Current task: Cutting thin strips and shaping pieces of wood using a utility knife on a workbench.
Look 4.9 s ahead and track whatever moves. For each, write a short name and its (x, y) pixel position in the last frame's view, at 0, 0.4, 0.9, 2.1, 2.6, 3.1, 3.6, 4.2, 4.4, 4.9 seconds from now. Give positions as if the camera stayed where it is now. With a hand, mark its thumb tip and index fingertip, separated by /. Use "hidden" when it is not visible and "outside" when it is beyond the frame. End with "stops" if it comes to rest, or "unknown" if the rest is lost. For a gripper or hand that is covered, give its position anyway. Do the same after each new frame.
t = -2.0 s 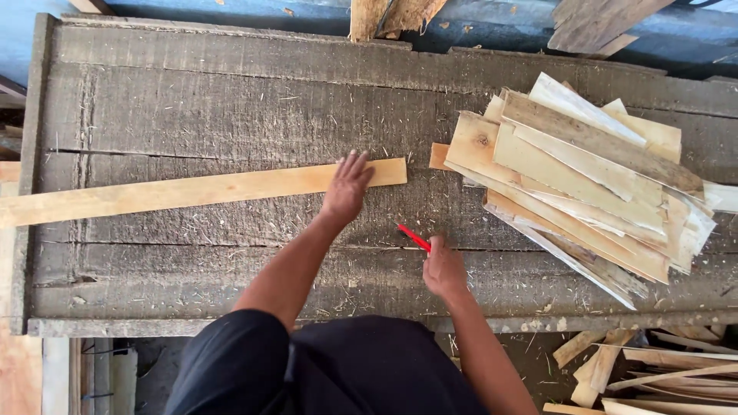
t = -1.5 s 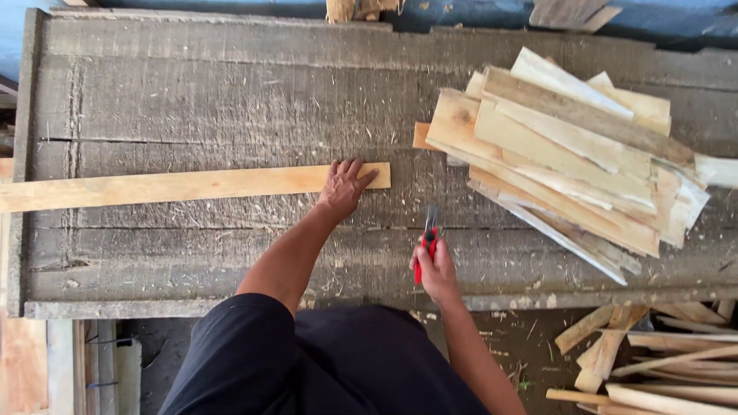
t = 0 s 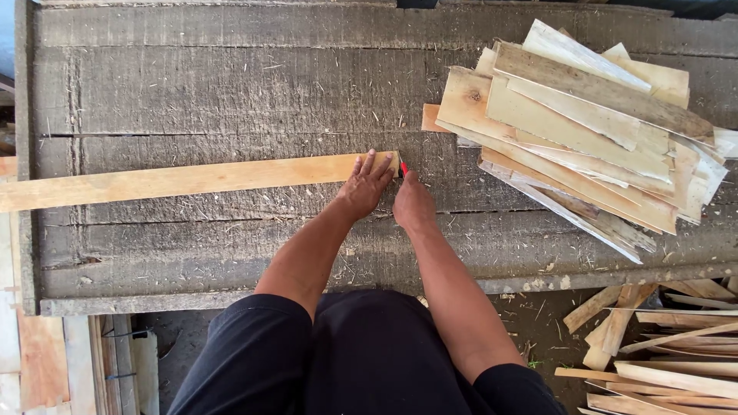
red utility knife: (407, 174) (407, 177) (406, 183) (407, 195) (407, 195) (412, 190) (406, 179) (406, 178) (404, 173) (409, 184)
right hand: (405, 192)/(413, 179) (407, 199)/(418, 176) (406, 205)/(417, 181) (407, 219)/(416, 199) (409, 220)/(417, 200) (407, 203)/(414, 197) (403, 197)/(411, 185) (402, 199)/(412, 182) (403, 197)/(413, 176) (411, 210)/(417, 190)

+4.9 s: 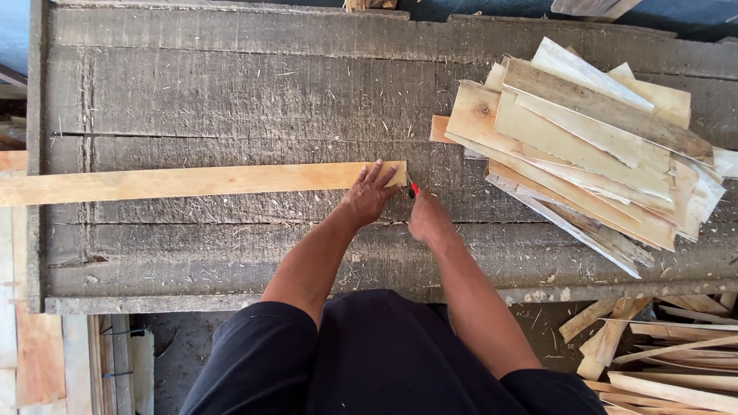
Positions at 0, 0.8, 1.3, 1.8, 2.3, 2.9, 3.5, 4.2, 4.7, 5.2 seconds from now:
right hand: (419, 219)/(426, 200) (412, 205)/(418, 197) (409, 203)/(416, 195) (408, 208)/(418, 194) (414, 221)/(424, 202) (414, 209)/(421, 201) (408, 203)/(414, 198) (413, 214)/(423, 192) (424, 224)/(428, 212) (413, 198)/(421, 187)

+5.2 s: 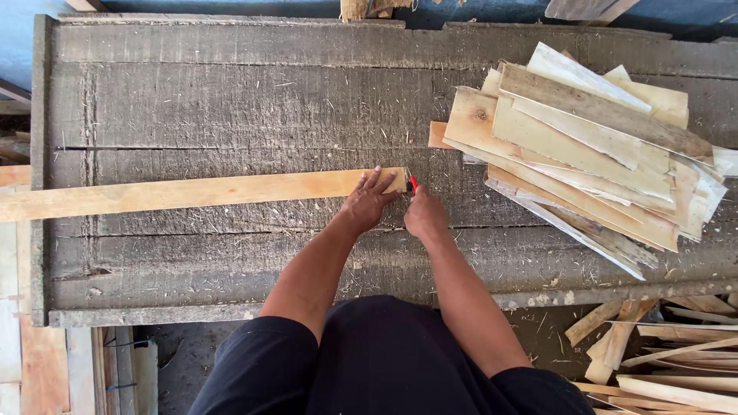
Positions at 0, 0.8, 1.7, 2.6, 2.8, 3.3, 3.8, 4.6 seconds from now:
long golden wood strip: (191, 193) (192, 190) (187, 187) (175, 191) (200, 192) (256, 195) (331, 172) (463, 169)
red utility knife: (415, 187) (419, 212) (433, 255) stops
left hand: (381, 200)/(399, 190) (380, 199)/(400, 191) (360, 190)/(363, 156) (364, 189)/(363, 146) (387, 189)/(390, 141) (439, 216)/(434, 159) (256, 204)/(263, 200) (357, 181)/(364, 183)
right hand: (414, 203)/(422, 192) (421, 232)/(426, 219) (415, 176)/(407, 155) (435, 209)/(432, 209) (423, 231)/(426, 209) (418, 195)/(415, 181) (493, 172)/(486, 171) (626, 184)/(622, 180)

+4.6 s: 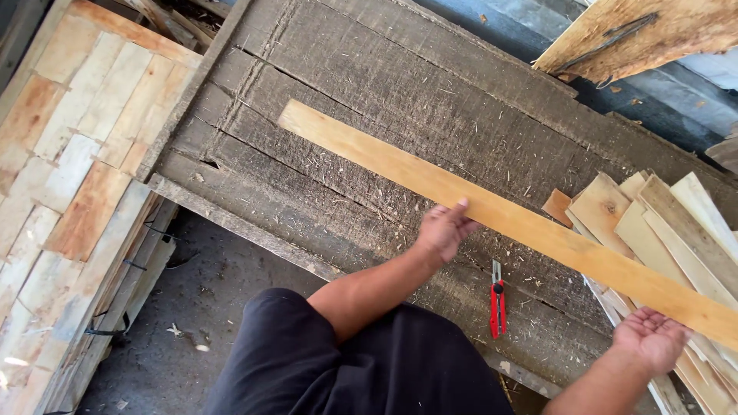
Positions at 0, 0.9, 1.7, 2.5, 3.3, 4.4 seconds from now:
long golden wood strip: (548, 236) (593, 288) (592, 280) (469, 115) (450, 64) (475, 70)
red utility knife: (497, 300) (497, 300) (497, 300) (497, 300) (500, 300) (497, 317)
left hand: (463, 200)/(467, 204) (419, 194)/(387, 162) (415, 211)/(422, 212) (440, 121)/(441, 122) (434, 66)/(435, 63) (444, 65)/(446, 70)
right hand: (680, 323)/(678, 317) (696, 345)/(703, 355) (671, 327)/(666, 312) (518, 260)/(526, 250) (495, 314)/(502, 308) (494, 330)/(503, 327)

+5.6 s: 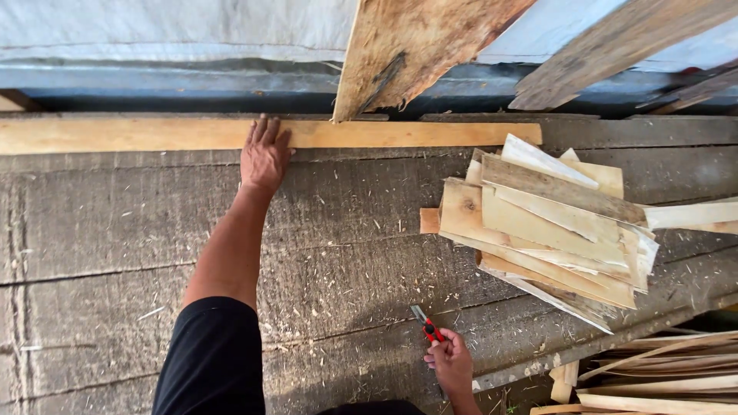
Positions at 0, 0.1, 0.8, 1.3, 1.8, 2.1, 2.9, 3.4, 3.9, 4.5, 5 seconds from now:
long golden wood strip: (265, 134) (270, 137) (266, 133) (290, 123) (290, 104) stops
red utility knife: (432, 333) (431, 334) (430, 333) (427, 326) (419, 326) (421, 313) (476, 274) (475, 296) stops
pile of short veneer pieces: (550, 225) (550, 225) (550, 225) (550, 225) (550, 225) (550, 225) (550, 225) (564, 228) (582, 207) (562, 203) (551, 203)
long pale wood strip: hidden hidden hidden hidden hidden hidden hidden (619, 240) (619, 240) (619, 240) (632, 250)
left hand: (293, 151)/(288, 130) (297, 149)/(295, 132) (294, 144)/(297, 130) (301, 137)/(301, 119) (297, 171)/(289, 139) (303, 265)/(281, 235) (335, 359)/(304, 328) (323, 371)/(295, 335) (320, 379)/(294, 341) stops
right hand: (434, 344)/(439, 332) (433, 345)/(437, 334) (431, 340)/(437, 332) (431, 335)/(436, 327) (416, 337)/(430, 322) (420, 329)/(429, 316) (479, 258)/(485, 260) (548, 258)/(548, 257) (589, 239)/(583, 229) (548, 253)/(557, 248) (463, 248)/(468, 216)

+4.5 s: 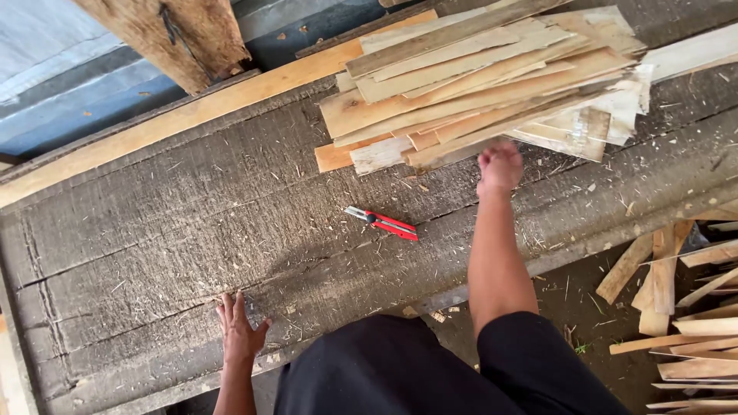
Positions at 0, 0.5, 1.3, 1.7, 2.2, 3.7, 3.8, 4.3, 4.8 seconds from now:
long pale wood strip: (559, 96) (549, 95) (539, 117) (448, 189) (402, 228) hidden (270, 289) (237, 296) (241, 292)
left hand: (271, 321)/(237, 291) (271, 320)/(237, 289) (272, 317)/(236, 290) (294, 280)/(301, 251) (315, 297)/(296, 265) unknown
right hand: (493, 146)/(502, 137) (373, 173)/(362, 138) (375, 215)/(375, 212) (251, 308)/(255, 291) (496, 183)/(514, 180) (511, 185)/(523, 163) (467, 210)/(457, 184) (383, 216)/(376, 217) (392, 216)/(386, 223)

